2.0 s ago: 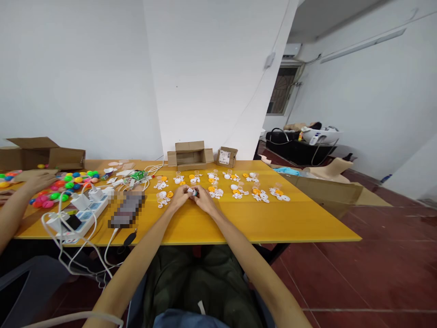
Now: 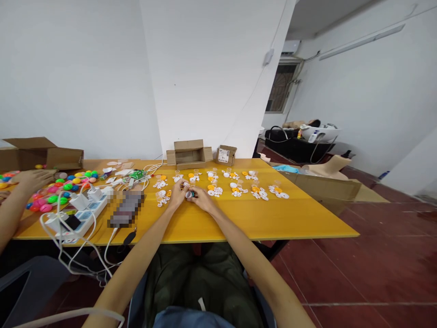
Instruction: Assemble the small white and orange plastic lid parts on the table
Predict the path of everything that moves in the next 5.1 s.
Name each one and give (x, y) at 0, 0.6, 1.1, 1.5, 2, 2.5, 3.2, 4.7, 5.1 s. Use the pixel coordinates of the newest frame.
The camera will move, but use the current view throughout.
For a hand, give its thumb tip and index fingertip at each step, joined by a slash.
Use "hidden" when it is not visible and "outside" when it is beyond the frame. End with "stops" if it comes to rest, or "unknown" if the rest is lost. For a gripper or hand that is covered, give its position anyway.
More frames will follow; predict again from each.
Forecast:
small white plastic disc: (183, 186) (185, 185) (185, 185) (186, 185) (188, 185) (191, 185) (193, 184) stops
left hand: (188, 185)/(188, 184) (187, 186)/(187, 184) (188, 186)/(188, 183) (189, 186)/(189, 183) (190, 186)/(190, 184) (193, 185)/(193, 184) (195, 186)/(196, 183) stops
right hand: (186, 200)/(184, 195) (188, 198)/(187, 194) (186, 200)/(186, 195) (187, 199)/(187, 194) (187, 200)/(188, 193) (191, 188)/(189, 186) (195, 185)/(191, 186) (195, 183)/(194, 192) (195, 182)/(195, 192)

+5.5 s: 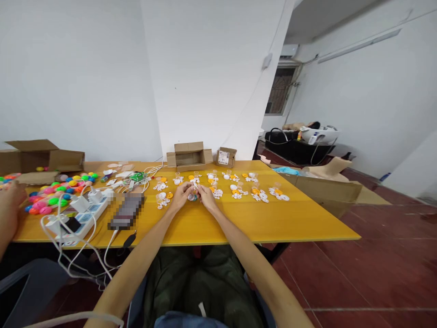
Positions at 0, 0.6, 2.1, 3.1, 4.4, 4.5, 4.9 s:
small white plastic disc: (194, 187) (186, 186) (192, 186) (194, 186) (193, 185) (186, 182) (184, 182)
right hand: (195, 183)/(195, 195) (197, 184)/(196, 191) (193, 187)/(190, 189) (195, 186)/(194, 193) (196, 183)/(194, 192) (195, 185)/(194, 192) (194, 193)/(190, 193)

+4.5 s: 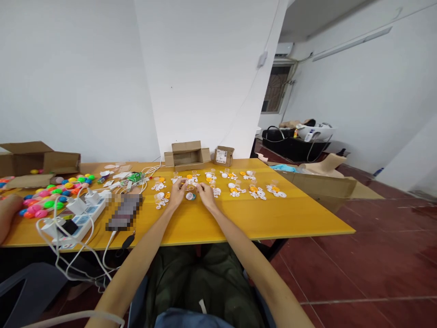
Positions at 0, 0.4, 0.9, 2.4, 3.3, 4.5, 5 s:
left hand: (188, 183)/(189, 181) (186, 185)/(187, 182) (188, 187)/(190, 185) (189, 199)/(193, 195) (185, 194)/(186, 194) (188, 198)/(192, 195) (190, 199)/(192, 197)
right hand: (194, 185)/(193, 191) (192, 192)/(188, 192) (192, 190)/(189, 186) (195, 192)/(191, 190) (192, 196)/(188, 198) (197, 191)/(192, 190) (196, 194)/(190, 194)

